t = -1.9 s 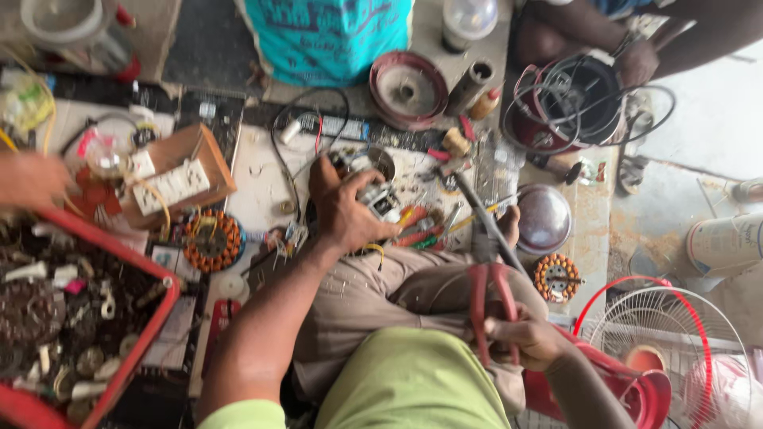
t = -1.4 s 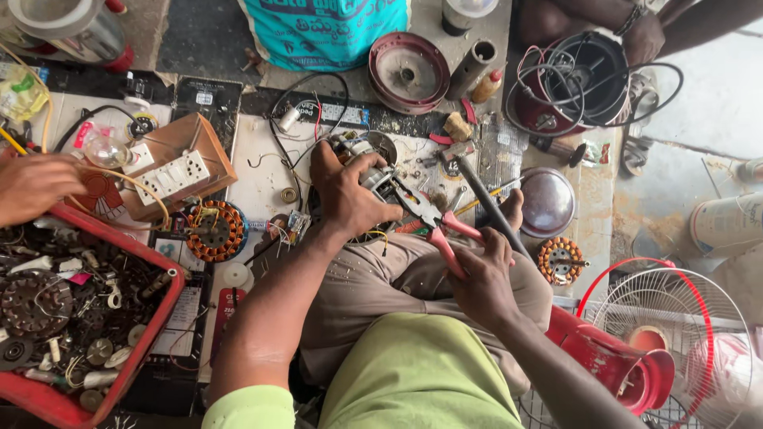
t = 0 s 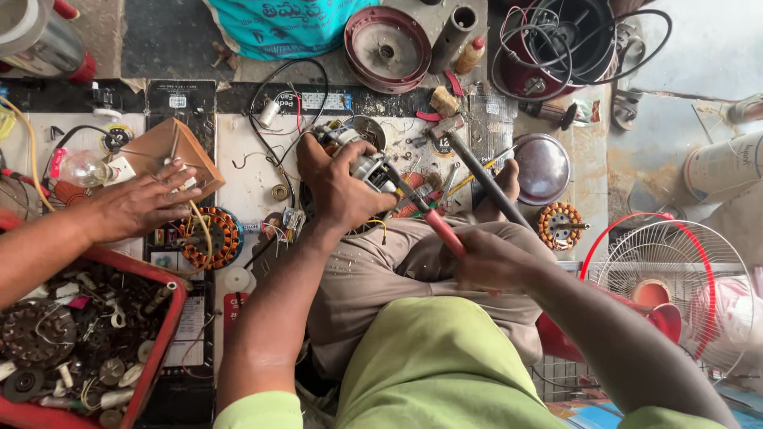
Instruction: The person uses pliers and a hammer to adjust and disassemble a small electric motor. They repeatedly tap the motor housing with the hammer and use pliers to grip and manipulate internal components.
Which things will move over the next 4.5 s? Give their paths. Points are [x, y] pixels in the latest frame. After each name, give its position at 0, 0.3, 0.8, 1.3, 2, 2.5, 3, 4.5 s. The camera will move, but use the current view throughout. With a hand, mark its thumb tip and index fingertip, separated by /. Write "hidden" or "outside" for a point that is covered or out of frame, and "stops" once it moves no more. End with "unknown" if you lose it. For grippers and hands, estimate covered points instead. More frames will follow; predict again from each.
red-handled pliers: [434, 219] [431, 217] [434, 210] [430, 211] [457, 214] [464, 243] [451, 210] [432, 212]
left hand: [390, 188]/[369, 150] [399, 189]/[327, 109] [396, 196]/[342, 119] [390, 198]/[344, 121] [389, 192]/[368, 147] [397, 203]/[366, 144] [395, 190]/[368, 143] [398, 192]/[365, 142]
right hand: [458, 264]/[443, 252] [455, 256]/[443, 248] [460, 253]/[457, 244] [445, 250]/[451, 241] [479, 290]/[472, 267] [482, 315]/[472, 305] [468, 269]/[456, 244] [459, 247]/[450, 239]

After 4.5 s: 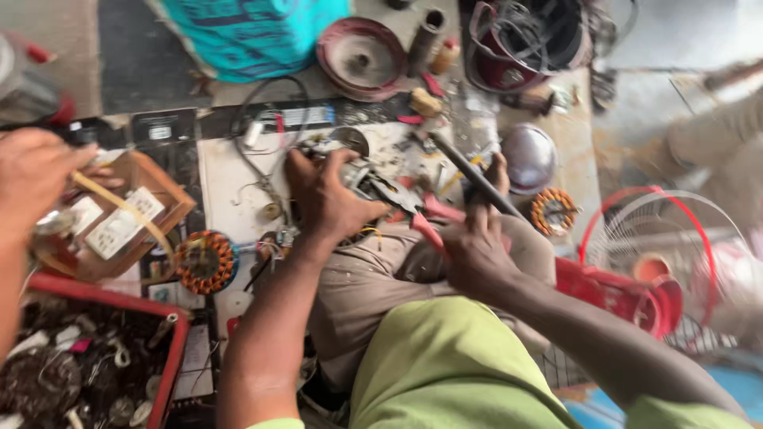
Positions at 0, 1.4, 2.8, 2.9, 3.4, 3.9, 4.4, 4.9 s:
red-handled pliers: [423, 214] [426, 212] [425, 206] [433, 194] [429, 204] [425, 206] [428, 201] [428, 195]
right hand: [454, 247]/[444, 240] [465, 249]/[442, 231] [470, 264]/[452, 245] [472, 239]/[457, 220] [470, 244]/[456, 226] [457, 256]/[445, 236] [461, 244]/[452, 234] [459, 252]/[448, 246]

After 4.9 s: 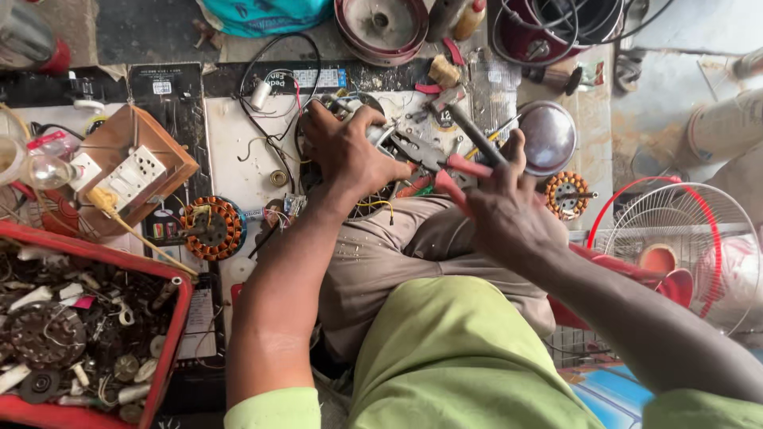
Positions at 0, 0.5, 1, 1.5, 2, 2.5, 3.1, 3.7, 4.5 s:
red-handled pliers: [448, 170] [453, 178] [458, 169] [449, 184] [451, 174] [460, 173] [498, 240] [505, 261] [505, 261]
small electric motor: [361, 126] [362, 126] [363, 126] [356, 139] [361, 131] [364, 134] [364, 133] [354, 145] [355, 136]
left hand: [408, 165]/[380, 124] [406, 168]/[379, 123] [408, 169]/[380, 124] [399, 168]/[379, 123] [399, 168]/[376, 126] [399, 172]/[380, 125] [399, 172]/[377, 126] [409, 170]/[368, 131] [412, 168]/[309, 105]
right hand: [474, 232]/[463, 225] [491, 229]/[473, 216] [499, 218]/[478, 202] [482, 222]/[479, 215] [474, 236]/[464, 221] [469, 209]/[464, 198] [533, 295]/[523, 291] [395, 156]/[397, 151] [391, 151]/[399, 147]

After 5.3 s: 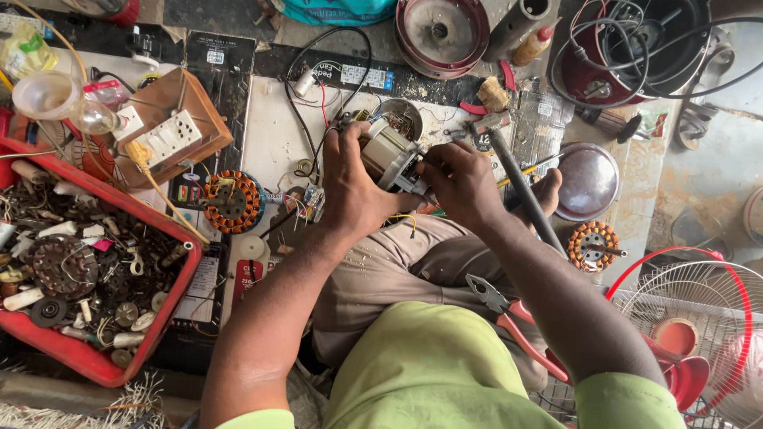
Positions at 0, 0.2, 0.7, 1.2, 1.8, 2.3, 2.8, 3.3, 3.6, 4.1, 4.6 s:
right hand: [419, 169]/[428, 161] [419, 172]/[429, 164] [418, 177]/[430, 163] [422, 174]/[429, 174] [415, 174]/[419, 167] [417, 173]/[422, 167] [420, 168]/[424, 168] [423, 166]/[425, 167] [416, 173]/[420, 168] [416, 163]/[424, 164] [421, 152]/[430, 162]

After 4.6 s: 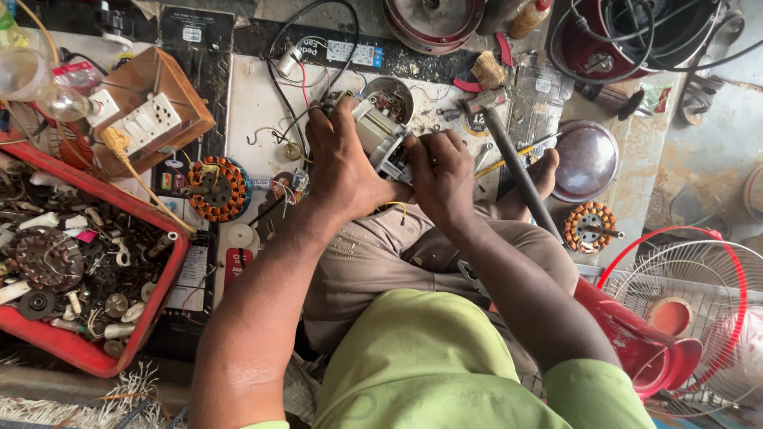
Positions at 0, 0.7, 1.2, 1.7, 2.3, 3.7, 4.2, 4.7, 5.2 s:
red-handled pliers: [491, 303] [491, 303] [491, 303] [498, 298] [543, 234] [394, 230] [402, 221] [397, 230] [395, 225]
small electric motor: [374, 133] [371, 136] [377, 136] [378, 146] [375, 144] [349, 127] [352, 124] stops
left hand: [413, 185]/[349, 95] [412, 185]/[347, 97] [419, 194]/[349, 94] [391, 106]/[342, 99] [385, 116]/[331, 143] [346, 128]/[353, 107] stops
right hand: [409, 136]/[419, 146] [402, 141]/[412, 144] [474, 177]/[480, 182] [514, 337]/[536, 358] [534, 309]/[533, 289] [439, 270]/[414, 258] [456, 253]/[436, 268] [438, 279]/[419, 270] [437, 258]/[413, 255]

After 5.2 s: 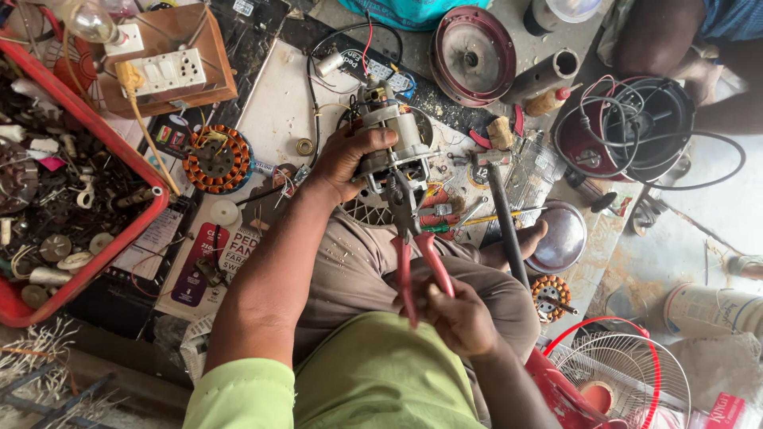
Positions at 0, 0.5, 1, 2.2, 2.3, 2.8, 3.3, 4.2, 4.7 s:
right hand: [433, 285]/[409, 277] [441, 291]/[412, 281] [456, 285]/[435, 306] [450, 292]/[431, 309] [430, 294]/[410, 286] [435, 312]/[412, 295] [431, 295]/[406, 281] [434, 308]/[423, 304] [447, 300]/[419, 290]

